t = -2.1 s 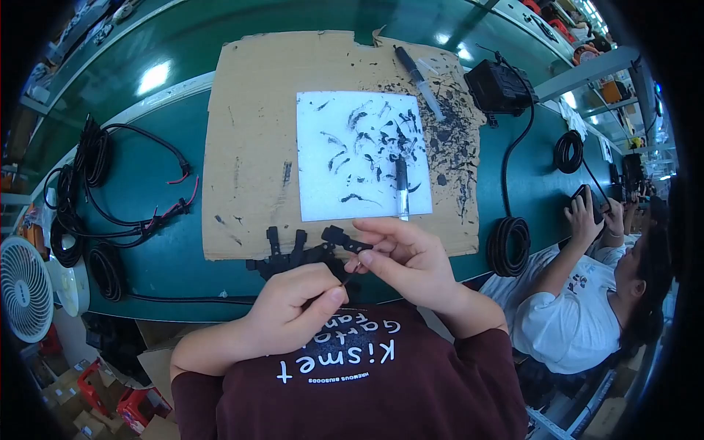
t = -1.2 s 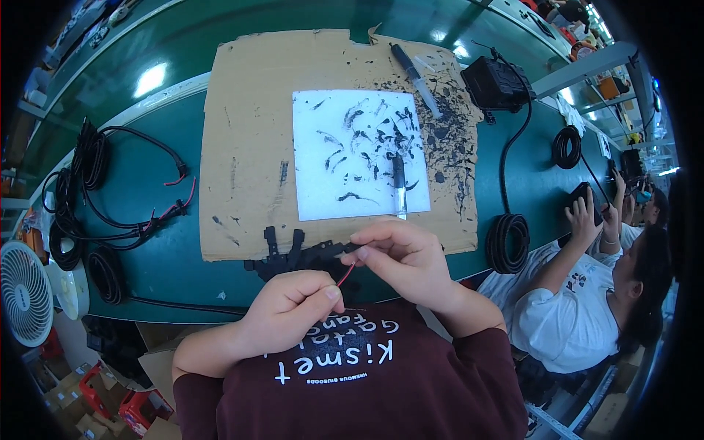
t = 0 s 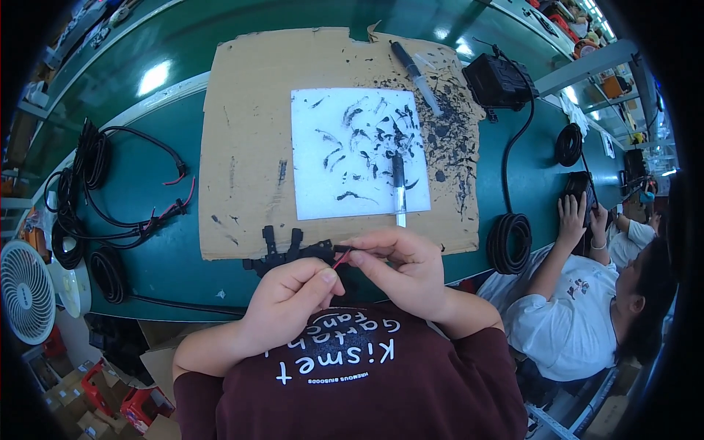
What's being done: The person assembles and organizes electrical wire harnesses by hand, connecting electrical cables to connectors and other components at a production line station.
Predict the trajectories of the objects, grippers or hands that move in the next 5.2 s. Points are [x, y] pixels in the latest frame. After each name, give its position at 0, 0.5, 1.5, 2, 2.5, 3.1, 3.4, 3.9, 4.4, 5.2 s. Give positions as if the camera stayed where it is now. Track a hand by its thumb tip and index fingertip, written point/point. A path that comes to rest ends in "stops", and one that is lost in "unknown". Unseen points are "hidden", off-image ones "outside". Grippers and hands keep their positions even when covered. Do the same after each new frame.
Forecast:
black plastic cable bracket: [345, 250] [301, 264] [297, 273] [299, 274] [279, 243] [291, 226] [293, 231] [305, 257] [308, 264] [307, 243]
syringe of black glue: [398, 187] [398, 187] [398, 187] [398, 187] [398, 187] [402, 195] [431, 201] [386, 293] [384, 297] [393, 298]
left hand: [329, 274]/[337, 297] [312, 294]/[306, 248] [301, 292]/[309, 261] [310, 295]/[312, 263] [288, 263]/[295, 256] [301, 244]/[302, 232] [305, 246]/[303, 236] [312, 263]/[306, 247] [318, 271]/[309, 250] [308, 273]/[299, 260]
right hand: [359, 260]/[353, 243] [331, 271]/[331, 261] [337, 282]/[324, 274] [329, 289]/[327, 281] [369, 280]/[364, 231] [400, 251]/[397, 206] [450, 262]/[432, 196] [457, 361]/[408, 319] [455, 364]/[404, 327] [475, 359]/[423, 325]

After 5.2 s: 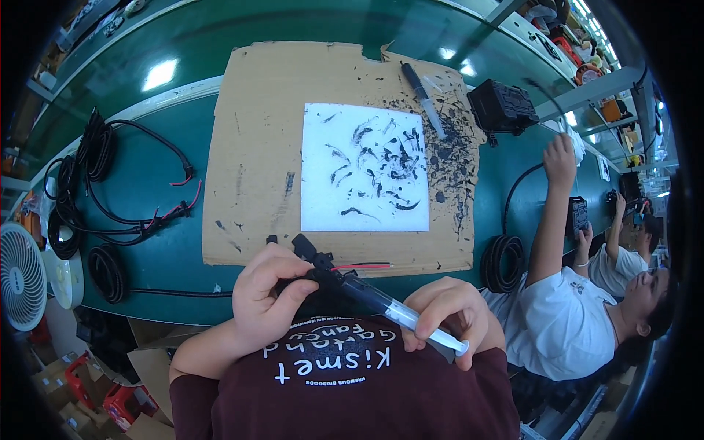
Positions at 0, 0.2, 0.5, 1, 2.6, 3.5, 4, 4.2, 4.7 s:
coiled black cable: [108, 274] [108, 274] [109, 276] [111, 274] [506, 236] [542, 246] stops
black plastic cable bracket: [312, 255] [322, 254] [328, 262] [338, 276] hidden [526, 62] [505, 61] [509, 56] [507, 48]
syringe of black glue: [396, 311] [398, 315] [398, 316] [402, 316] [404, 224] stops
right hand: [469, 370]/[422, 337] [470, 371]/[424, 341] [470, 371]/[423, 341] [472, 369]/[426, 338] [494, 257]/[508, 239] [503, 249]/[519, 245] [503, 251]/[522, 240] [504, 255]/[521, 245] [506, 249]/[523, 240]

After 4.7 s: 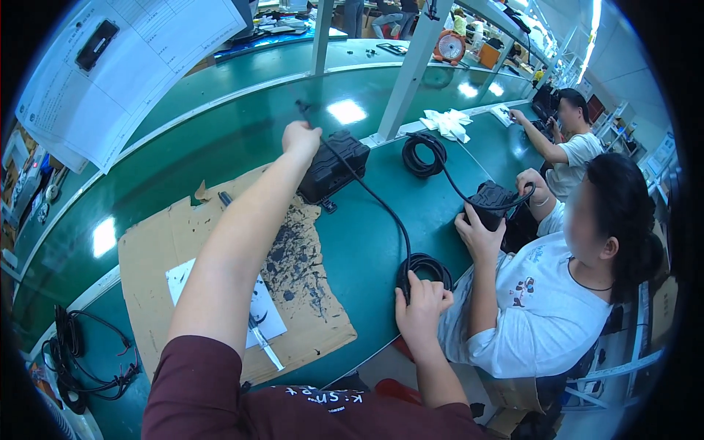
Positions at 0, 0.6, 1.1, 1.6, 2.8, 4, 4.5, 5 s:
coiled black cable: [424, 275] [409, 275] [415, 288] stops
coiled black cable: [60, 360] [60, 360] [60, 360] [59, 357] hidden [102, 392] stops
black plastic cable bracket: [303, 107] [296, 125] [290, 141] stops
left hand: [319, 128]/[313, 129] [287, 259]/[288, 249] [103, 347]/[89, 337] [62, 324]/[54, 321] unknown
right hand: [402, 293]/[415, 275] [392, 293]/[407, 270] [281, 349]/[269, 332] [162, 385]/[139, 370] [138, 425]/[144, 418] [245, 419]/[242, 411] [197, 379]/[195, 375] [207, 398]/[182, 395]

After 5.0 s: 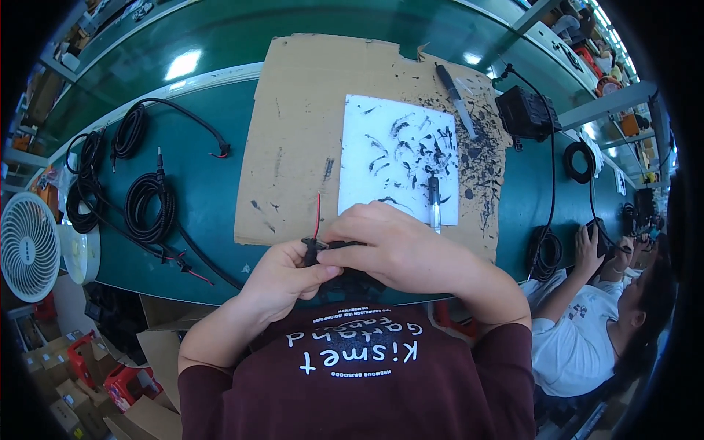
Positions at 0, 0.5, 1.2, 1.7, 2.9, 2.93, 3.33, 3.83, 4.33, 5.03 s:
coiled black cable: [151, 209] [163, 212] [165, 219] [163, 218] [168, 215] [168, 214] [174, 217] [176, 228] [185, 230] [178, 204]
black plastic cable bracket: [339, 244] [344, 243] [357, 255] [360, 253] [332, 273] [333, 274] [345, 293] [335, 305] [341, 296] [328, 242]
syringe of black glue: [435, 202] [435, 202] [435, 202] [435, 202] [435, 202] [435, 202] [435, 202] [435, 202] [435, 202] [447, 228]
left hand: [332, 263]/[333, 255] [330, 249]/[340, 240] [343, 286]/[347, 309] [345, 296]/[345, 308] [342, 290]/[332, 243] [342, 291]/[331, 244] [349, 301]/[351, 273] [351, 318]/[344, 297] [348, 314]/[354, 307] [344, 258]/[346, 249]
right hand: [354, 263]/[329, 248] [351, 272]/[349, 260] [378, 262]/[363, 246] [377, 267]/[361, 250] [365, 282]/[365, 271] [365, 283]/[365, 272] [372, 294]/[368, 286] [371, 316]/[367, 307] [375, 319]/[373, 310] [439, 297]/[441, 247]

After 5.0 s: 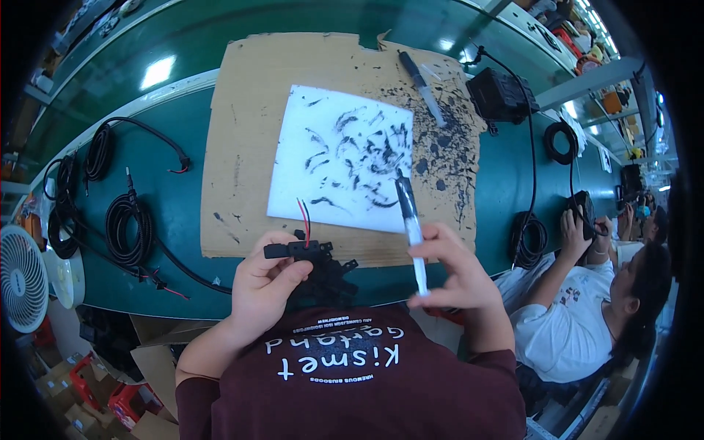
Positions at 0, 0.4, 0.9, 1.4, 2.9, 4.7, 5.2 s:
coiled black cable: [130, 231] [129, 229] [130, 229] [130, 224] [132, 224] [305, 268] [419, 282]
black plastic cable bracket: [288, 251] [304, 254] [271, 210] [300, 245] [326, 249] hidden hidden
syringe of black glue: [411, 228] [401, 299] [414, 261] [399, 296] [399, 304] hidden [388, 235]
left hand: [306, 266]/[308, 256] [315, 266]/[317, 248] [282, 232]/[279, 218] [311, 264]/[309, 237] [307, 271]/[307, 260] unknown
right hand: [413, 298]/[409, 247] [461, 362]/[425, 323] [485, 318]/[436, 270] [473, 352]/[420, 313] [477, 354]/[425, 319] [321, 276]/[390, 148] [438, 307]/[463, 194]

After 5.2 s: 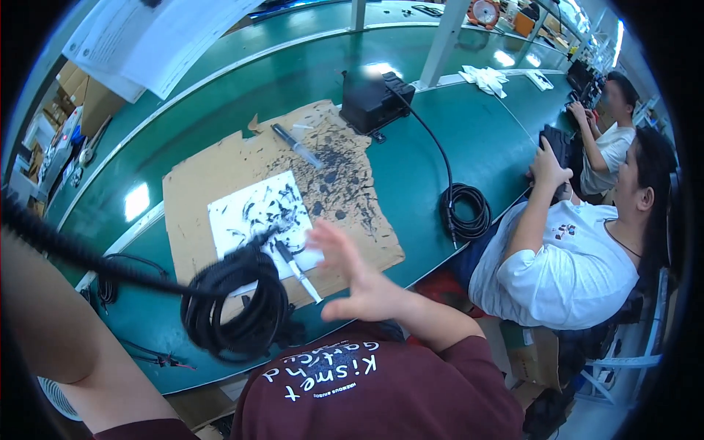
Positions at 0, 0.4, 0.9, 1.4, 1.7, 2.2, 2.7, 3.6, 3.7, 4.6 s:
coiled black cable: [264, 297] [328, 291] [435, 254] [414, 261] [439, 242] [444, 239] [444, 234] stops
black plastic cable bracket: hidden hidden [335, 50] [344, 65] [345, 67] [352, 65] [346, 73] [337, 72] stops
right hand: [321, 314]/[320, 218] [373, 293]/[354, 246] [464, 250]/[462, 237] [447, 258]/[440, 251] [471, 241]/[464, 236] [469, 246]/[472, 242] [468, 244]/[471, 243] [400, 264]/[404, 267] [389, 269]/[392, 272] [394, 261]/[399, 268]

